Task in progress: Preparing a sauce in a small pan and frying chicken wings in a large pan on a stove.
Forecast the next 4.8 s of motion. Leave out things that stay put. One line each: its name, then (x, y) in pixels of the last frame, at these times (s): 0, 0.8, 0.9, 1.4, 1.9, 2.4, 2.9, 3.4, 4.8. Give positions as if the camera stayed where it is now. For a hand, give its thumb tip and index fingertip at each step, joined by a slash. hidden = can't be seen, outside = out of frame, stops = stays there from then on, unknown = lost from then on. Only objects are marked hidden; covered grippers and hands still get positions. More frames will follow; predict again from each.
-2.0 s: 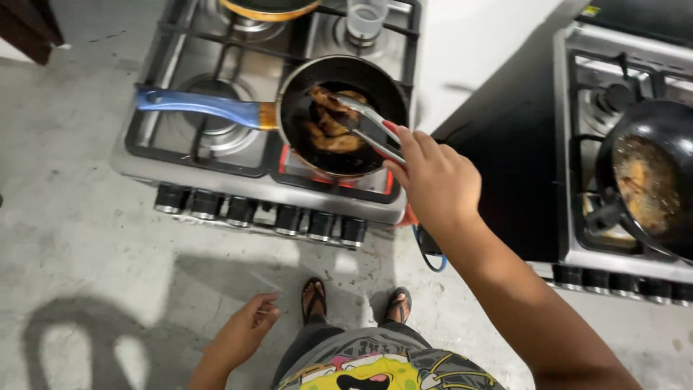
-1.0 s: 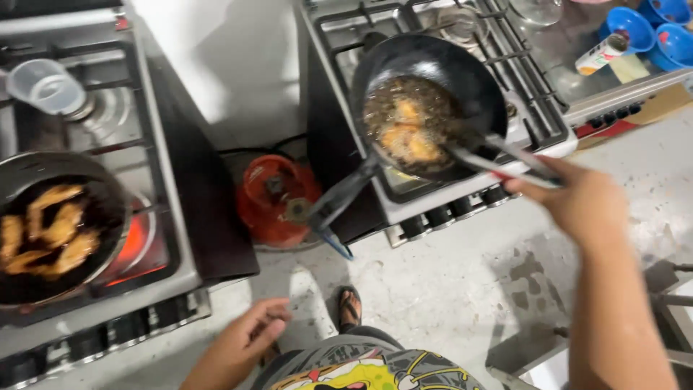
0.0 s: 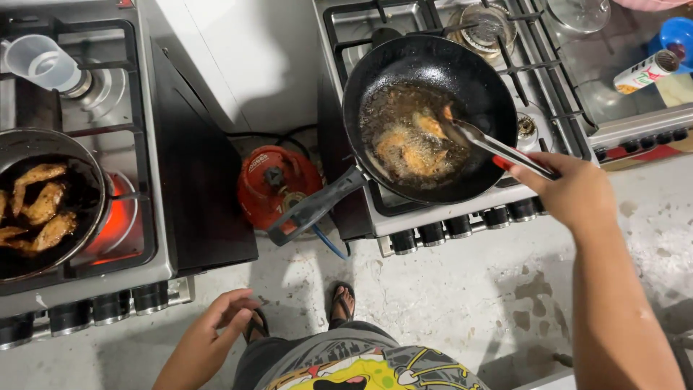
metal tongs with red grips: (501, 151) (514, 150) (517, 150) (512, 137) (509, 149) (408, 104) (188, 160) (165, 143) (497, 159)
golden fried chicken wing: (433, 125) (461, 115) (466, 114) (466, 100) (456, 114) (317, 68) (133, 157) (93, 186) (93, 186)
browned fried chicken wing: (424, 161) (424, 161) (424, 161) (424, 161) (424, 161) hidden hidden hidden (448, 141)
left hand: (247, 313)/(251, 294) (239, 313)/(243, 294) (238, 313)/(242, 294) (218, 319)/(223, 302) (209, 325)/(216, 307) (204, 348)/(210, 328) (155, 385)/(162, 363) (163, 351)/(170, 333) (257, 313)/(260, 294)
right hand: (514, 172)/(534, 157) (527, 172)/(555, 155) (523, 173)/(553, 155) (517, 161)/(554, 146) (510, 172)/(547, 156) (406, 137)/(440, 106) (195, 180)/(217, 156) (206, 189)/(237, 135) (504, 185)/(523, 151)

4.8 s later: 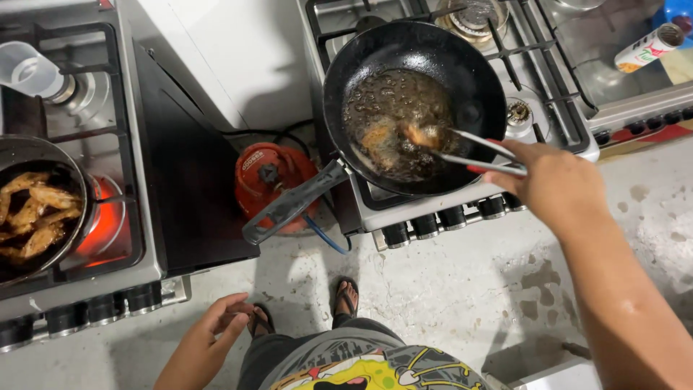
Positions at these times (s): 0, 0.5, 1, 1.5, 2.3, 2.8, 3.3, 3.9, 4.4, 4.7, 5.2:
metal tongs with red grips: (479, 152) (497, 129) (509, 130) (518, 130) (526, 146) (496, 156) (504, 152) (514, 153) (384, 166) (293, 175) (114, 194)
browned fried chicken wing: (423, 135) (432, 111) (444, 109) (455, 107) (446, 124) (447, 123) (458, 100) (473, 101) (324, 138) (216, 164) outside
left hand: (242, 320)/(246, 300) (243, 318)/(244, 302) (244, 319)/(247, 300) (245, 316)/(247, 299) (244, 318)/(245, 305) (220, 325)/(225, 308) (209, 323)/(215, 303) (208, 328)/(215, 310) (205, 336)/(210, 318) (203, 352)/(207, 332) outside/(157, 381)
right hand: (486, 178)/(506, 142) (514, 149)/(537, 129) (521, 148)/(545, 127) (532, 148)/(558, 127) (552, 161)/(569, 148) (506, 174)/(529, 164) (541, 178)/(557, 175) (536, 179)/(561, 178) unknown

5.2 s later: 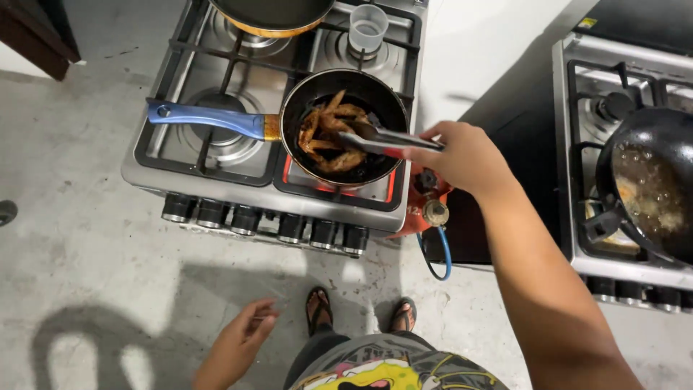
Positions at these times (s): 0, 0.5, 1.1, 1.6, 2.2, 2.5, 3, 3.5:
metal tongs with red grips: (388, 140) (669, 171) (652, 226) (666, 244) (659, 221) (662, 216) outside outside
fried chicken wing with pointed tip: (627, 191) (627, 191) (627, 191) (627, 191) (615, 186) (625, 177) outside outside
left hand: (272, 322)/(274, 303) (268, 283)/(269, 275) (335, 292)/(336, 277) (341, 292)/(341, 277) (328, 283)/(329, 268) (324, 285)/(325, 271) (333, 285)/(334, 271) (345, 284)/(342, 273)
right hand: (412, 156)/(430, 146) (668, 218)/outside (667, 254)/outside (672, 275)/outside (656, 242)/(682, 228) (671, 235)/outside outside outside

